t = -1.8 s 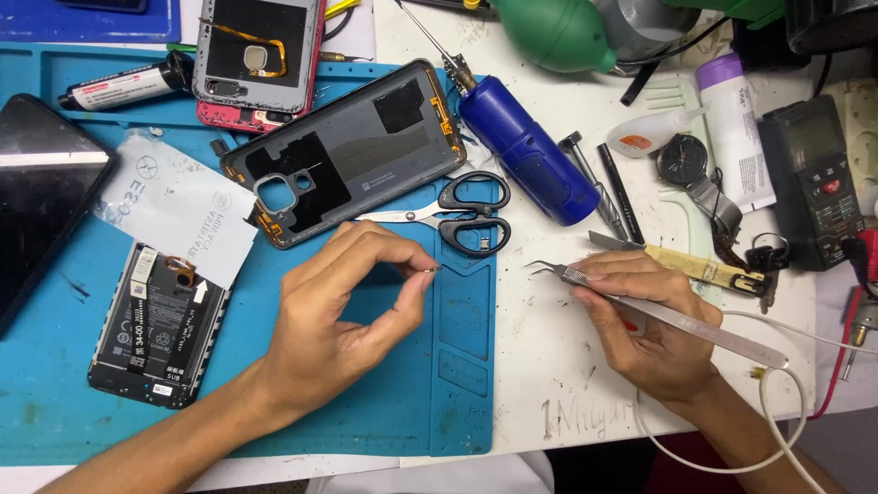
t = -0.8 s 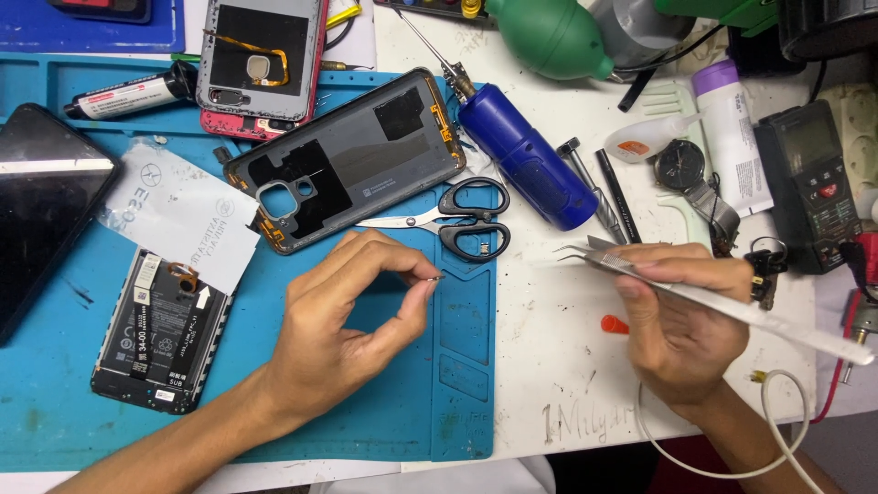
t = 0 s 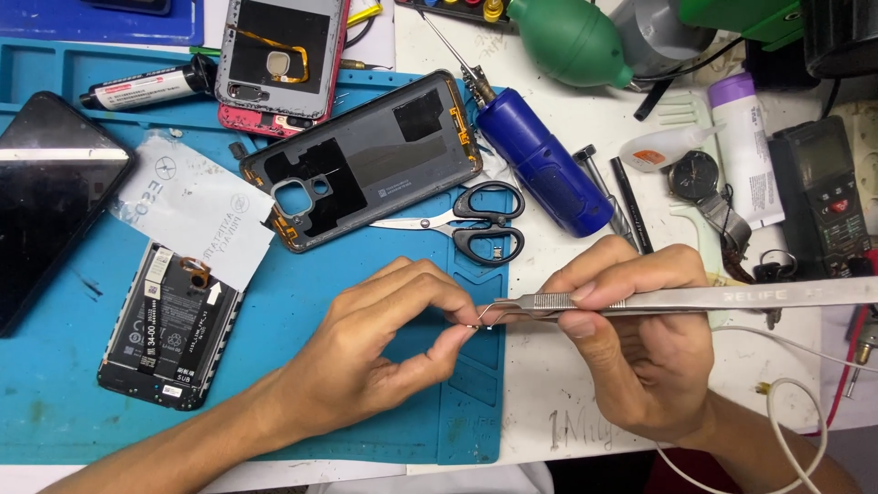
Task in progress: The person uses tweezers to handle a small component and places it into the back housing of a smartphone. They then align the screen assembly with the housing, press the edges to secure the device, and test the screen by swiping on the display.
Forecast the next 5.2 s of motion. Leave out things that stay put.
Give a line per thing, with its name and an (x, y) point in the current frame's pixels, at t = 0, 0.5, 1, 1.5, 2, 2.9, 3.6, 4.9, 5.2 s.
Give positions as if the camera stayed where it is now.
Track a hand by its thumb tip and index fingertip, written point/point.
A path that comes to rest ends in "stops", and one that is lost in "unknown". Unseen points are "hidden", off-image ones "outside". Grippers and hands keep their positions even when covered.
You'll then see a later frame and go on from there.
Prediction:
curved metal tweezers: (679, 299) (683, 314) (682, 324) (679, 343) (679, 346) (677, 358) (676, 367) (671, 382) (657, 405)
right hand: (574, 306)/(589, 294) (567, 318)/(584, 303) (571, 326)/(590, 307) (569, 332)/(581, 321) (565, 337)/(570, 319) (563, 343)/(572, 332) (561, 348)/(569, 344) (558, 360)/(560, 356) (557, 388)/(559, 364)

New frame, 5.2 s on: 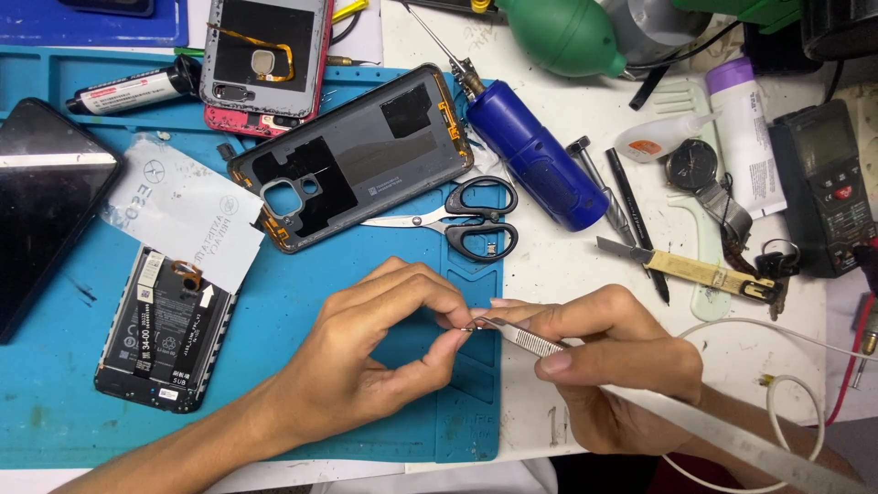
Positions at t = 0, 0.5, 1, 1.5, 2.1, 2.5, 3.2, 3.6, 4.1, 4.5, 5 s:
curved metal tweezers: (652, 402) (641, 413) (627, 415) (624, 418) (625, 420) (636, 412) (693, 328) (681, 328) (682, 297) (679, 291) (686, 283)
tiny dark phone component: (473, 328) (469, 323) (469, 324) (469, 324) (470, 322) (471, 324) (495, 376) (487, 351) (476, 327) stops
left hand: (468, 335)/(462, 329) (463, 331)/(464, 323) (465, 332)/(462, 324) (466, 331)/(463, 323) (464, 331)/(462, 324) (466, 332)/(464, 324) (457, 378)/(484, 366) (474, 355)/(480, 343) (466, 335)/(468, 322) stops
right hand: (551, 386)/(550, 362) (540, 376)/(492, 328) (534, 378)/(485, 329) (532, 379)/(483, 335) (532, 381)/(481, 332) (538, 374)/(484, 334) (630, 324)/(599, 309) (563, 319)/(583, 302) (570, 298)/(568, 276) (566, 300)/(570, 275) (586, 299)/(583, 268)

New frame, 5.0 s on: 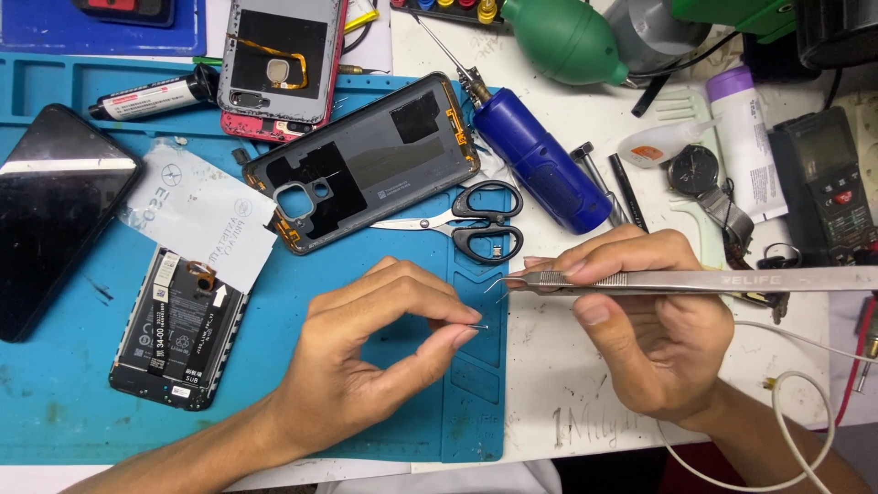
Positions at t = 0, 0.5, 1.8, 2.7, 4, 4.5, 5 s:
curved metal tweezers: (686, 281) (699, 190) (637, 184) (640, 173) (640, 173) (635, 170) (755, 137)
tiny dark phone component: (481, 327) (461, 283) (480, 373) (476, 329) (473, 313) (442, 273) (446, 274)
left hand: (472, 332)/(474, 320) (447, 288)/(450, 287) (470, 372)/(466, 360) (464, 331)/(467, 320) (463, 316)/(464, 314) (436, 278)/(432, 279) (438, 275)/(433, 279)
right hand: (589, 298)/(586, 268) (665, 230)/(676, 180) (634, 215)/(636, 168) (596, 233)/(606, 209) (627, 203)/(629, 184) (642, 198)/(649, 172) (729, 169)/(734, 158)

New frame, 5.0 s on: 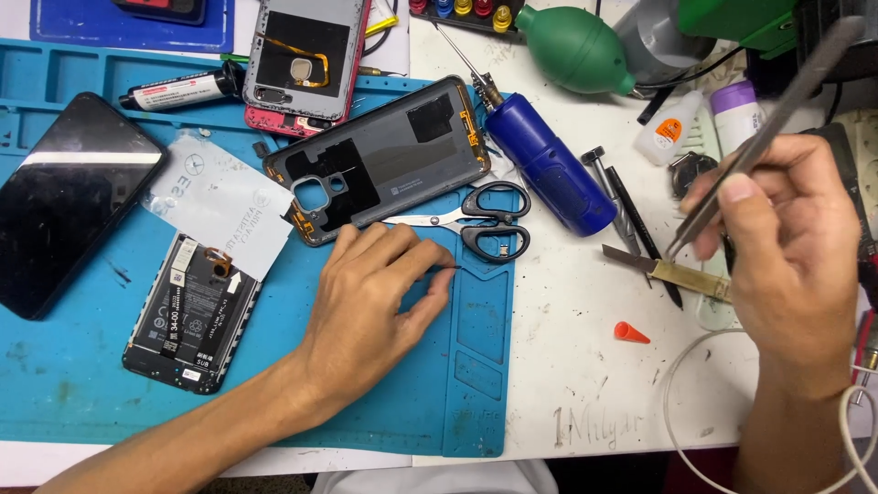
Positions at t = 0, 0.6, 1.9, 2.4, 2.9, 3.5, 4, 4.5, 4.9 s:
curved metal tweezers: (757, 144) (601, 277) (573, 235) (574, 234) (575, 234) (734, 159) (655, 171) (648, 192) (648, 192)
tiny dark phone component: (457, 268) (455, 269) (458, 267) (459, 268) (459, 267) (457, 271) (461, 271) (479, 281) (483, 286)
left hand: (448, 269)/(444, 272) (446, 271)/(442, 277) (449, 270)/(442, 278) (447, 270)/(443, 278) (450, 271)/(443, 277) (452, 274)/(448, 278) (452, 273)/(449, 277) (466, 276)/(465, 286) (472, 285)/(471, 292)
right hand: (732, 175)/(737, 165) (530, 283)/(545, 260) (525, 256)/(536, 237) (523, 255)/(535, 238) (521, 255)/(535, 238) (695, 176)/(690, 190) (664, 206)/(673, 164) (529, 274)/(543, 257) (492, 291)/(498, 278)

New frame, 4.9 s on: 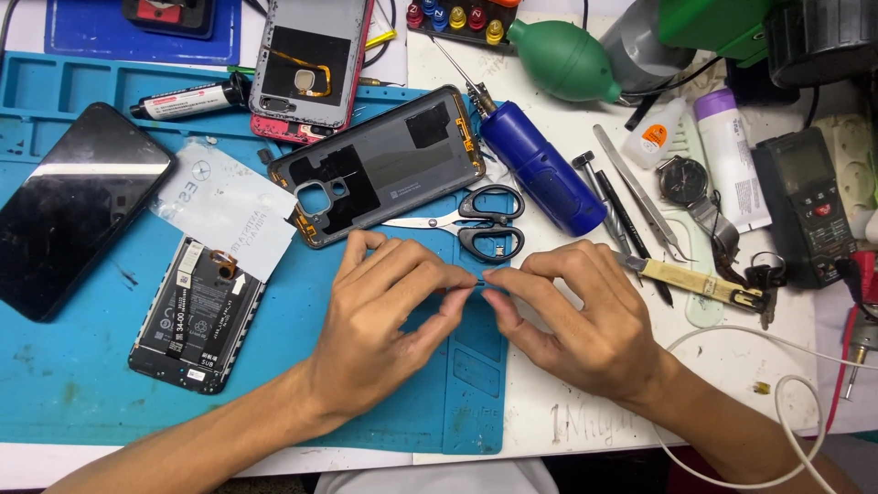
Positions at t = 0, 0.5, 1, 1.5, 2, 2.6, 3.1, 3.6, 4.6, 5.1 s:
tiny dark phone component: (480, 281) (489, 276) (541, 246) (579, 221) (593, 212) (491, 276) (445, 256) (443, 257) (459, 266) hidden
gray phone back housing: (377, 167) (377, 167) (377, 167) (393, 174) (321, 105) (483, 292) (486, 296) (487, 299) (483, 302) (475, 293)
left hand: (470, 280)/(469, 287) (466, 278)/(448, 233) (324, 163)/(304, 129) (323, 178)/(316, 156) (160, 93)/(200, 81) (406, 258)/(426, 247) (406, 271)/(436, 254) (405, 275)/(435, 256) (406, 269)/(437, 262) (414, 260)/(442, 257)
right hand: (489, 287)/(495, 274) (497, 280)/(505, 269) (552, 246)/(564, 235) (589, 222)/(603, 212) (600, 215)/(612, 205) (504, 285)/(502, 260) (456, 265)/(464, 259) (454, 262)/(466, 256) (472, 274)/(471, 262) (472, 290)/(450, 260)

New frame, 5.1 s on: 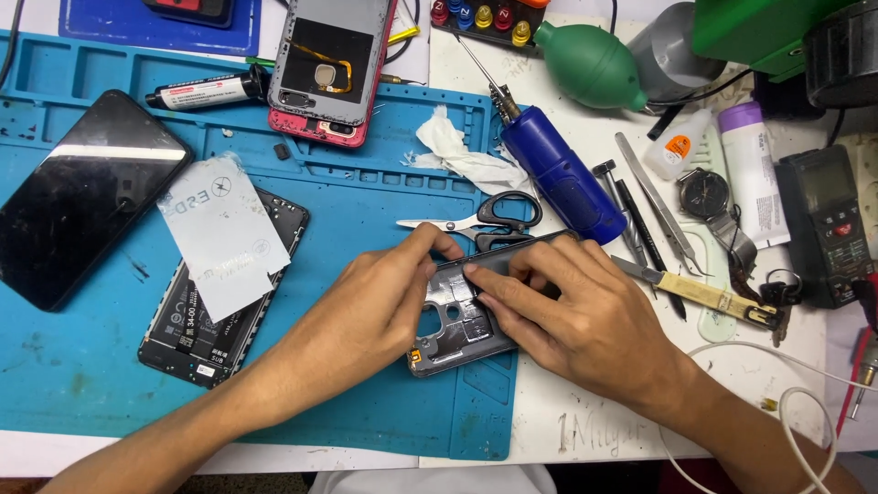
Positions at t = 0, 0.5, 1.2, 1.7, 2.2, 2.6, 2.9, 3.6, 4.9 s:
right hand: (490, 298)/(470, 268) (480, 301)/(463, 261) (474, 307)/(467, 266) (475, 312)/(474, 271) (472, 314)/(466, 265) (475, 320)/(472, 276) (475, 318)/(472, 278) (469, 325)/(473, 275) (467, 331)/(470, 274)

